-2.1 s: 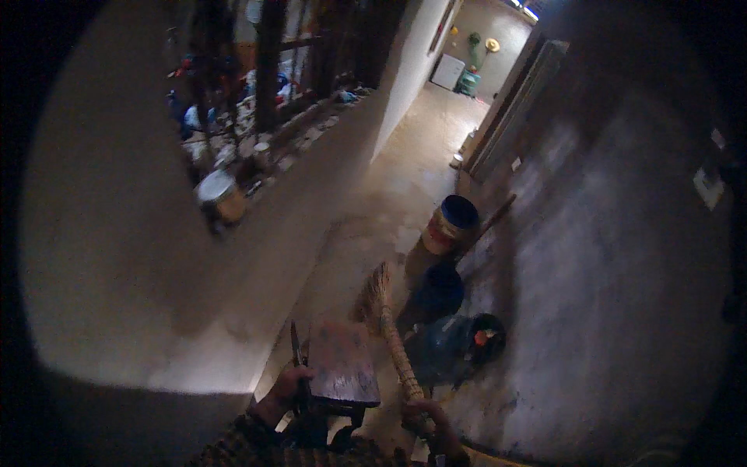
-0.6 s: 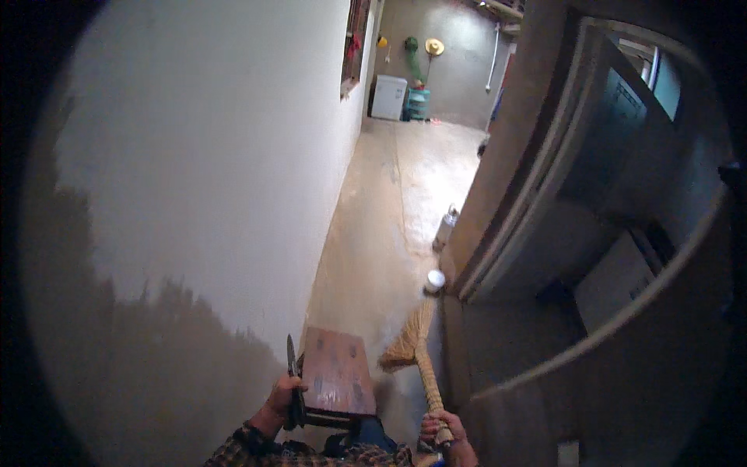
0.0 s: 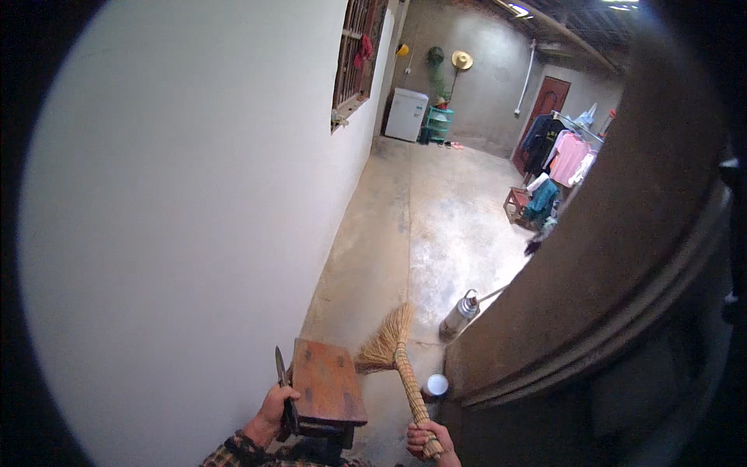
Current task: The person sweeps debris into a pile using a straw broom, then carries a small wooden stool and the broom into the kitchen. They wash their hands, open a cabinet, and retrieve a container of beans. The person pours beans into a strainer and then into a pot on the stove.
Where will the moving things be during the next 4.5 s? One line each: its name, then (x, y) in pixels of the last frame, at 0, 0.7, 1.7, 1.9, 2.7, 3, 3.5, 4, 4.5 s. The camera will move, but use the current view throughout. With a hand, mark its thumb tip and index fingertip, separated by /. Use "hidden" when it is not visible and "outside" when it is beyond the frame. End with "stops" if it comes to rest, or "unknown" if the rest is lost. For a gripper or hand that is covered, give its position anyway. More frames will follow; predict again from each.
small wooden stool: (327, 383) (377, 213) (410, 140) (411, 131) (411, 111) (401, 104) (378, 99) (352, 103) (332, 95)
straw hand broom: (400, 356) (452, 224) (458, 157) (454, 146) (435, 120) (418, 111) (384, 97) (361, 94) (341, 88)
black-handled knife and scissors bunch: (285, 385) (353, 209) (397, 136) (401, 127) (402, 110) (394, 103) (374, 100) (351, 96) (331, 94)
left hand: (294, 392)/(301, 391) (358, 210)/(361, 213) (400, 136)/(401, 138) (403, 127)/(404, 129) (404, 109)/(405, 111) (396, 103)/(395, 104) (375, 99)/(376, 101) (353, 103)/(354, 106) (332, 94)/(333, 96)
right hand: (420, 425)/(420, 430) (457, 246)/(460, 250) (461, 162)/(463, 163) (458, 152)/(460, 153) (441, 124)/(443, 124) (424, 115)/(426, 115) (397, 99)/(399, 100) (370, 95)/(370, 95) (351, 89)/(349, 90)

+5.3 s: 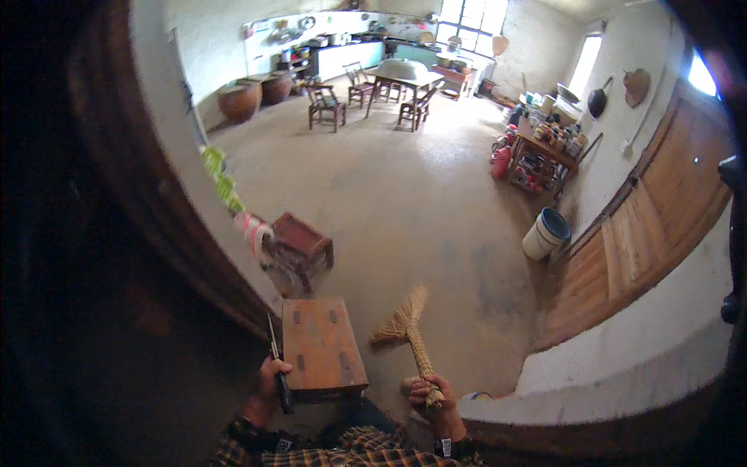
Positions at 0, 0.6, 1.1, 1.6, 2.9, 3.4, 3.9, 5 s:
small wooden stool: (322, 346) (352, 200) (390, 143) (411, 117) (478, 97) (478, 92) (491, 98) (505, 121)
straw hand broom: (413, 334) (454, 230) (469, 177) (495, 146) hidden hidden hidden hidden
black-handled knife and scissors bunch: (277, 360) (322, 196) (373, 134) (398, 108) (469, 90) (471, 86) (467, 84) (482, 88)
left hand: (281, 364)/(295, 356) (327, 194)/(333, 197) (376, 133)/(382, 137) (402, 107)/(404, 111) (472, 89)/(473, 93) (474, 86)/(474, 88) (469, 85)/(469, 85) (484, 90)/(483, 90)
right hand: (429, 375)/(429, 381) (459, 256)/(457, 259) (472, 191)/(472, 193) (502, 151)/(500, 151) (489, 99)/(487, 103) (486, 92)/(485, 94) (496, 96)/(496, 99) (505, 124)/(505, 125)

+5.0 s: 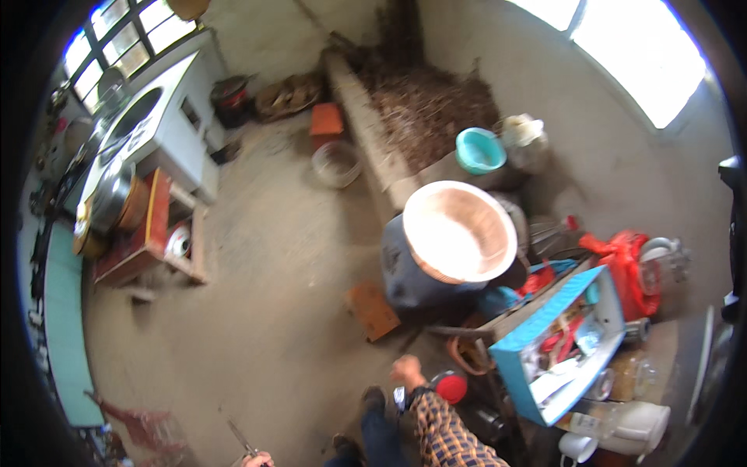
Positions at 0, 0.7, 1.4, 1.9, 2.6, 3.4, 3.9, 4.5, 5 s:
black-handled knife and scissors bunch: (246, 445) (494, 369) hidden hidden hidden hidden hidden hidden hidden
left hand: (266, 455)/(265, 455) (493, 378)/(502, 387) (188, 315)/(253, 320) (128, 374)/(149, 364) (105, 396)/(111, 396) (55, 333)/(61, 327) (40, 295)/(45, 288) (39, 227)/(43, 223) (47, 203)/(51, 203)
right hand: (395, 363)/(396, 365) (467, 436)/(477, 411) (520, 360)/(448, 338) (235, 267)/(220, 286) (99, 292)/(103, 296) (68, 264)/(69, 267) (53, 235)/(53, 238) (58, 189)/(59, 190) (72, 161)/(74, 160)

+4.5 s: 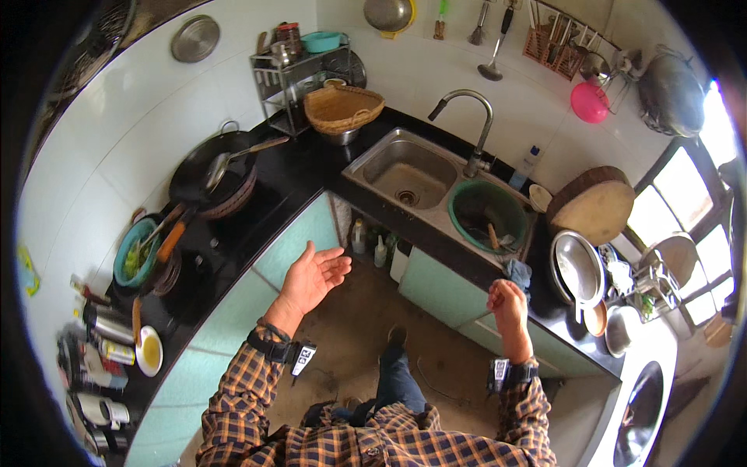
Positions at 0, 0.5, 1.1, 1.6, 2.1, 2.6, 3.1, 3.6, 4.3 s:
left hand: (309, 240)/(341, 251) (353, 142)/(366, 161) (271, 137)/(281, 149) (407, 143)/(416, 153) (421, 140)/(428, 147) (409, 157)/(420, 164) (407, 154)/(421, 164) (408, 139)/(417, 144) (420, 170)/(424, 173)
right hand: (500, 280)/(495, 283) (496, 174)/(496, 177) (495, 180)/(500, 185) (499, 178)/(502, 181) (439, 156)/(443, 157) (413, 155)/(411, 158) (410, 149)/(411, 156) (438, 159)/(426, 142) (423, 162)/(423, 166)

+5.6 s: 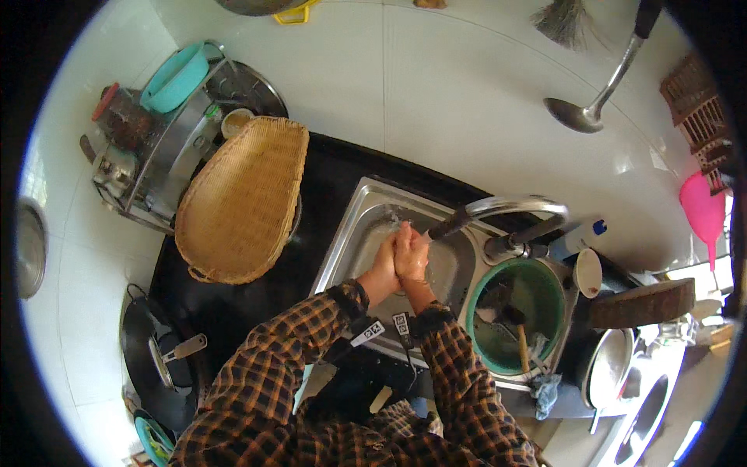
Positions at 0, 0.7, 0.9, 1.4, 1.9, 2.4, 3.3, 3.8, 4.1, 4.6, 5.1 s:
mint green cabinet door: hidden hidden hidden hidden hidden (238, 429) (238, 429) (241, 420) (242, 413) (268, 424) (270, 460)
left hand: (396, 232)/(412, 241) (416, 241)/(411, 237) (413, 254)/(411, 254) (409, 221)/(405, 231) (411, 273)/(420, 271) (389, 349)/(390, 333) outside outside outside outside outside
right hand: (402, 224)/(397, 237) (417, 244)/(401, 240) (411, 235)/(396, 239) (537, 264)/(546, 264) (480, 275)/(483, 262) (433, 274)/(428, 273) (301, 368)/(304, 359) (228, 359)/(234, 365) (230, 345)/(236, 353) (288, 388)/(287, 401) (320, 462)/(329, 462)

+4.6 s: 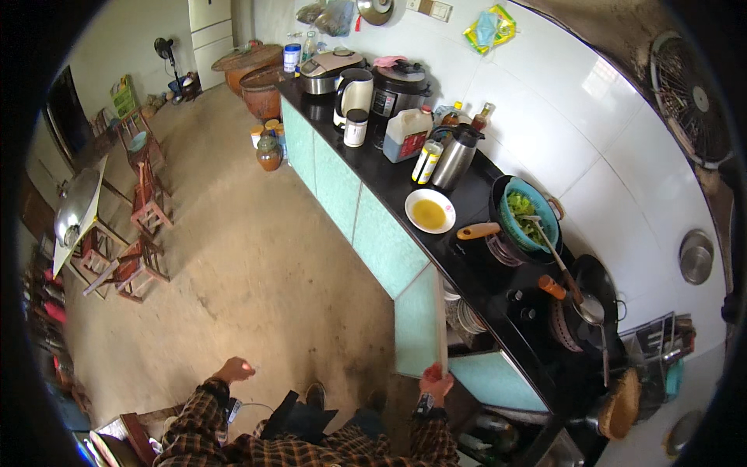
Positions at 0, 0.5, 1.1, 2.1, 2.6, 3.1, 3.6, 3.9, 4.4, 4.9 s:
mint green cabinet door: (418, 327) (381, 308) (367, 289) hidden (357, 300) stops
mint green cabinet door: (496, 379) (496, 379) (471, 371) (478, 436) (488, 440) stops
left hand: (256, 371)/(251, 370) (353, 337)/(344, 332) (318, 294)/(319, 287) unknown
right hand: (452, 370)/(439, 363) (363, 362)/(358, 370) (489, 359)/(492, 351) outside outside outside outside outside outside outside

